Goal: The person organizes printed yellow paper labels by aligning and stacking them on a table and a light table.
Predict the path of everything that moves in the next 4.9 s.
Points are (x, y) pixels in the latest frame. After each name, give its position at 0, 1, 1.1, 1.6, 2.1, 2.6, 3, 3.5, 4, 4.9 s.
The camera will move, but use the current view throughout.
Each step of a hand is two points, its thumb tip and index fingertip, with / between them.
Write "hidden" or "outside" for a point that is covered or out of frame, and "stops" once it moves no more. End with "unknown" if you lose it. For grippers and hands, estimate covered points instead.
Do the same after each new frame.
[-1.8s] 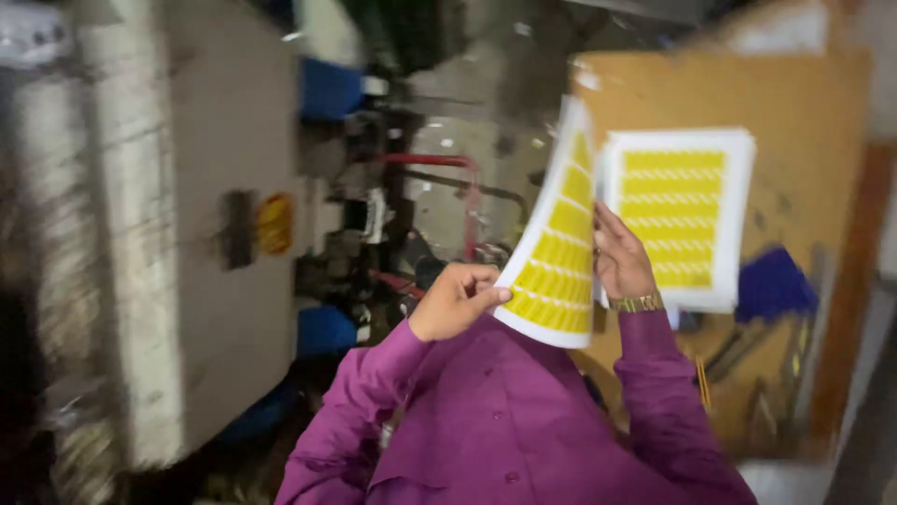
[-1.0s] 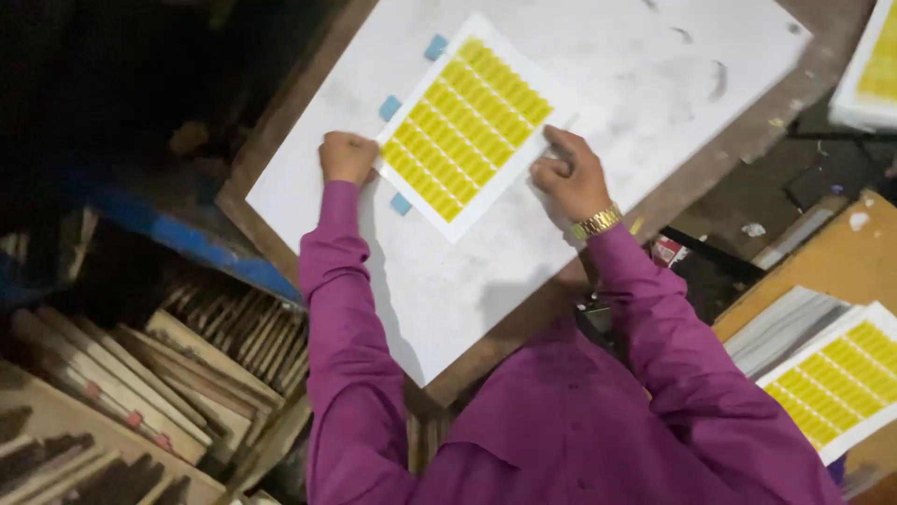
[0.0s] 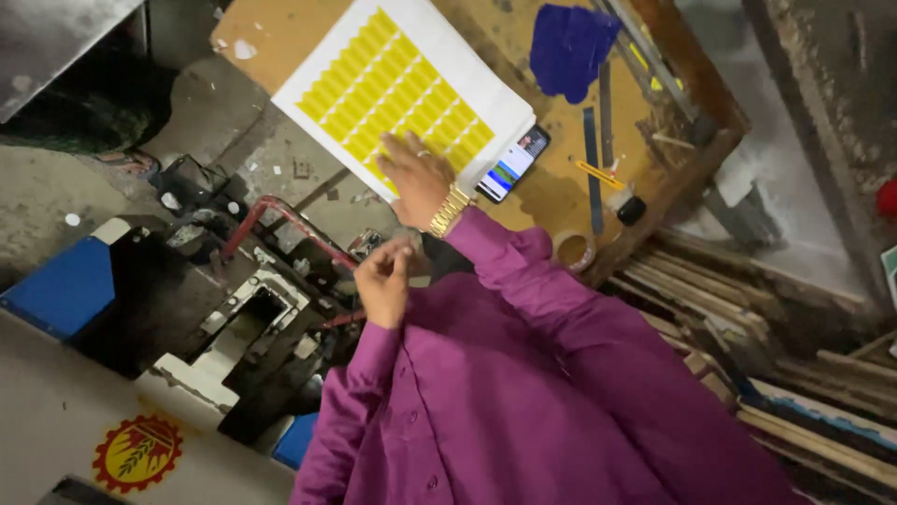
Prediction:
yellow label sheet: (395, 105) outside outside outside outside outside outside outside outside hidden
yellow label sheet: hidden (386, 150) (386, 150) (386, 150) (386, 150) (427, 21) (320, 140) outside hidden hidden
yellow label sheet: hidden hidden hidden hidden hidden hidden hidden (271, 288) (271, 288) (420, 180)
left hand: (408, 249)/(408, 238) outside outside outside (318, 263)/(310, 257) (451, 130)/(427, 125) (379, 166)/(379, 162) outside outside (419, 330)/(420, 333)
right hand: (400, 204)/(382, 156) (111, 272)/(63, 239) (14, 361)/outside outside (500, 148)/(508, 89) (431, 113)/(418, 51) (395, 132)/(377, 92) (145, 429)/(100, 408) outside (423, 279)/(401, 228)

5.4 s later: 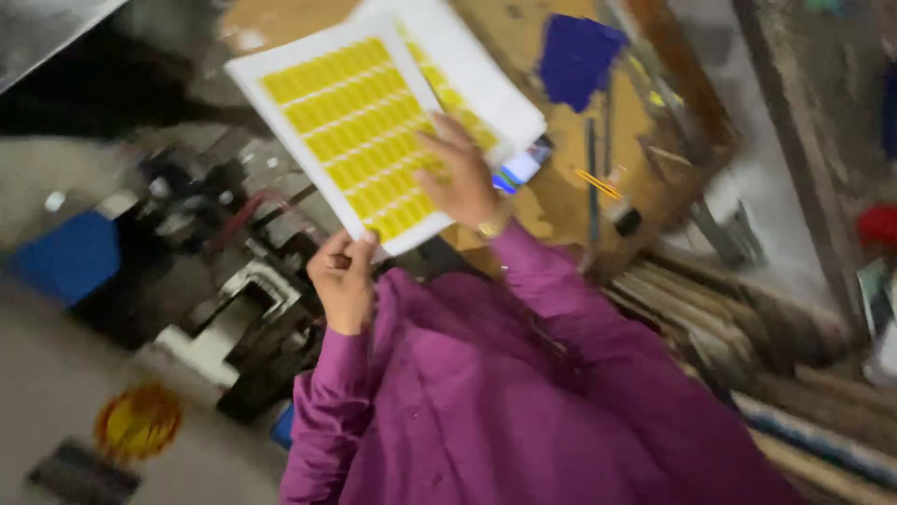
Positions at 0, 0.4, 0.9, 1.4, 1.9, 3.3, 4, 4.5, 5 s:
yellow label sheet: (357, 137) (226, 325) (3, 454) hidden hidden outside hidden hidden hidden
yellow label sheet: (460, 87) (460, 87) (460, 87) (460, 87) (375, 131) outside hidden hidden hidden
yellow label sheet: hidden hidden hidden hidden hidden (347, 244) (347, 244) (436, 129) (430, 141)
left hand: (367, 236)/(372, 230) (139, 426)/(151, 412) outside outside (377, 306)/(378, 300) (9, 479)/(12, 479) outside (423, 280)/(422, 284) (414, 228)/(420, 225)
right hand: (418, 173)/(418, 132) (253, 229)/(224, 203) (55, 376)/(4, 357) (305, 238)/(278, 200) (388, 242)/(372, 185) (91, 360)/(52, 332) (415, 165)/(410, 112) (419, 225)/(408, 178) (474, 174)/(478, 130)

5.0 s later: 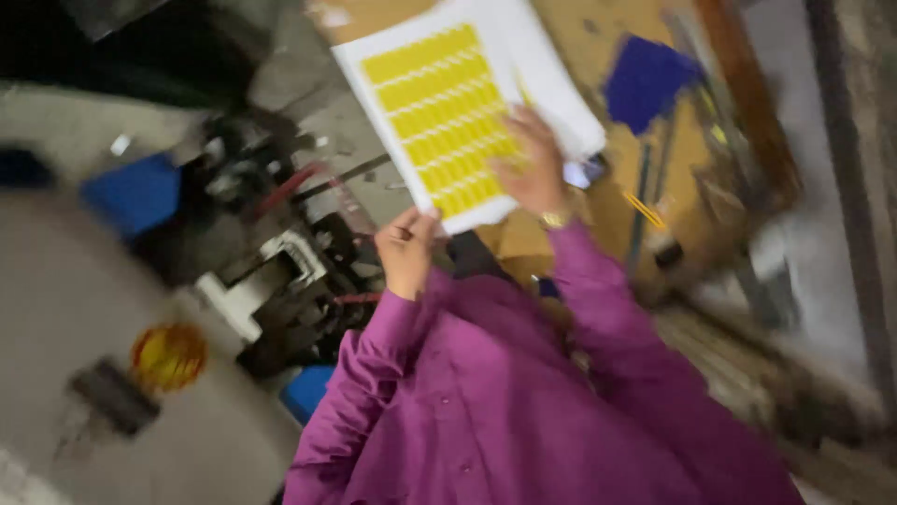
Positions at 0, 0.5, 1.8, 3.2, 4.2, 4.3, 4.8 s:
yellow label sheet: (442, 123) (95, 376) hidden outside stops
yellow label sheet: (547, 91) (547, 91) (478, 94) (96, 459) hidden hidden hidden
yellow label sheet: hidden hidden hidden (426, 152) (426, 152) (416, 138) (386, 176)
left hand: (430, 213)/(437, 212) (124, 422)/(130, 417) (427, 263)/(429, 259) outside (354, 331)/(350, 322) (408, 317)/(407, 309) (401, 251)/(403, 241)
right hand: (492, 164)/(497, 120) (226, 277)/(204, 248) (455, 197)/(442, 143) (133, 416)/(102, 402) (420, 247)/(411, 184) (417, 244)/(406, 185) (445, 228)/(437, 177)

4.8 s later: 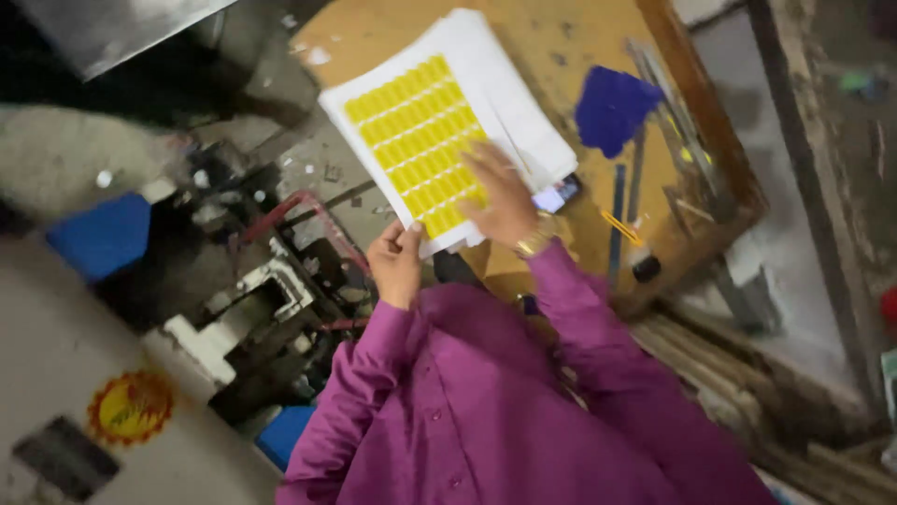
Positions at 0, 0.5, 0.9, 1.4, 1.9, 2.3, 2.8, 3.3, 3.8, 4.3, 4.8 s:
yellow label sheet: (421, 146) (130, 398) (16, 452) outside outside outside outside outside hidden hidden hidden
yellow label sheet: (516, 105) (516, 105) (516, 105) (516, 105) (516, 105) (457, 189) (436, 306) (86, 432) outside stops
yellow label sheet: hidden hidden hidden hidden hidden hidden (439, 242) (439, 242) (439, 242) (439, 242) (462, 214)
left hand: (418, 225)/(420, 217) (149, 432)/(156, 421) (70, 447)/(75, 447) outside (435, 375)/(431, 378) (464, 312)/(465, 302) (343, 382)/(355, 375) (67, 503)/outside outside (384, 360)/(384, 352) (456, 292)/(459, 287)
right hand: (465, 205)/(464, 155) (269, 296)/(241, 253) (159, 349)/(129, 322) (292, 310)/(259, 287) (462, 304)/(461, 256) (451, 294)/(440, 250) (459, 260)/(451, 227) (122, 390)/(94, 368) (230, 340)/(190, 325) (434, 295)/(435, 238) (436, 289)/(433, 237)

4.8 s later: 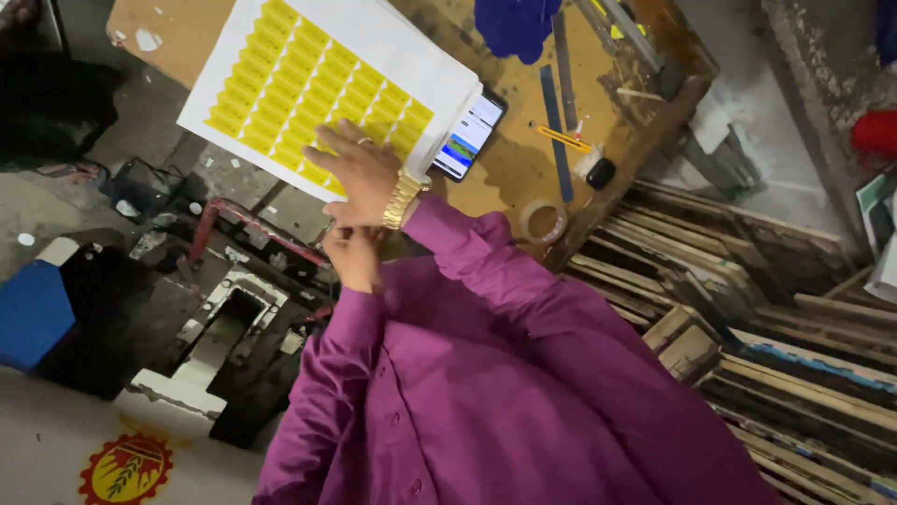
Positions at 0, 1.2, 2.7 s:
yellow label sheet: (317, 101) outside hidden
yellow label sheet: hidden (324, 249) (253, 165)
left hand: (365, 209)/(368, 205) (40, 483)/(54, 480) (299, 265)/(306, 266)
right hand: (334, 208)/(311, 149) (87, 397)/(34, 377) (331, 201)/(319, 159)

